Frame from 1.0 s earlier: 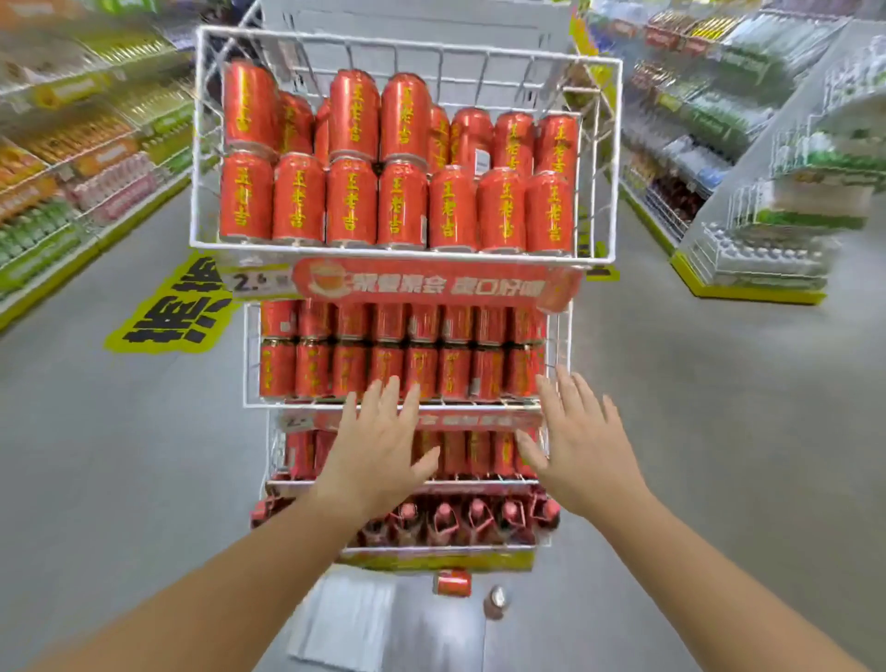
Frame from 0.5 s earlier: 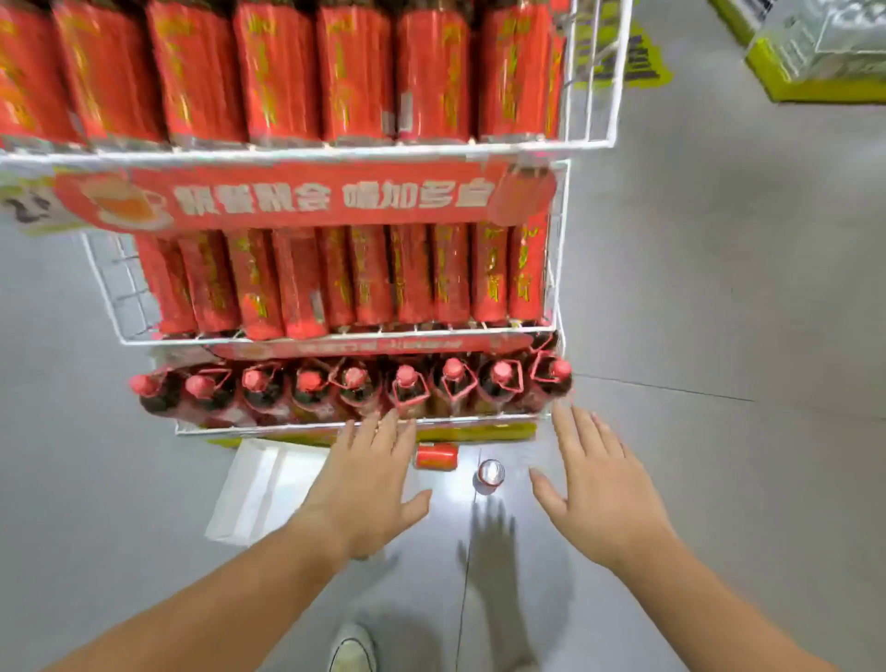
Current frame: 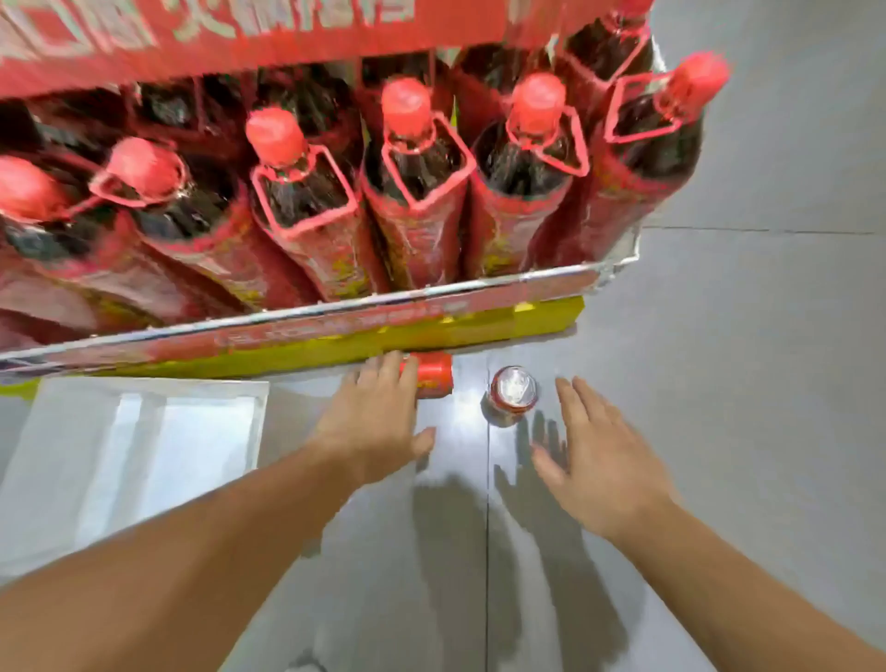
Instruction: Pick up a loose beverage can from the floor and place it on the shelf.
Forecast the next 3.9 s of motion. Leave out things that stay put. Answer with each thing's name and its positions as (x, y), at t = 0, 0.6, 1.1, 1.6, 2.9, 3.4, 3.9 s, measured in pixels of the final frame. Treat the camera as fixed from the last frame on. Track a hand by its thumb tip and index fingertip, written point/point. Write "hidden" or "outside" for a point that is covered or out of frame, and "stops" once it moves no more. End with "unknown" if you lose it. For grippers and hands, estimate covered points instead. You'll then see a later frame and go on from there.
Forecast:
left hand: (434, 427)/(412, 360) (425, 397)/(420, 359) (453, 375)/(421, 354) unknown
right hand: (533, 437)/(563, 371) (495, 408)/(518, 378) (516, 368)/(519, 355) unknown

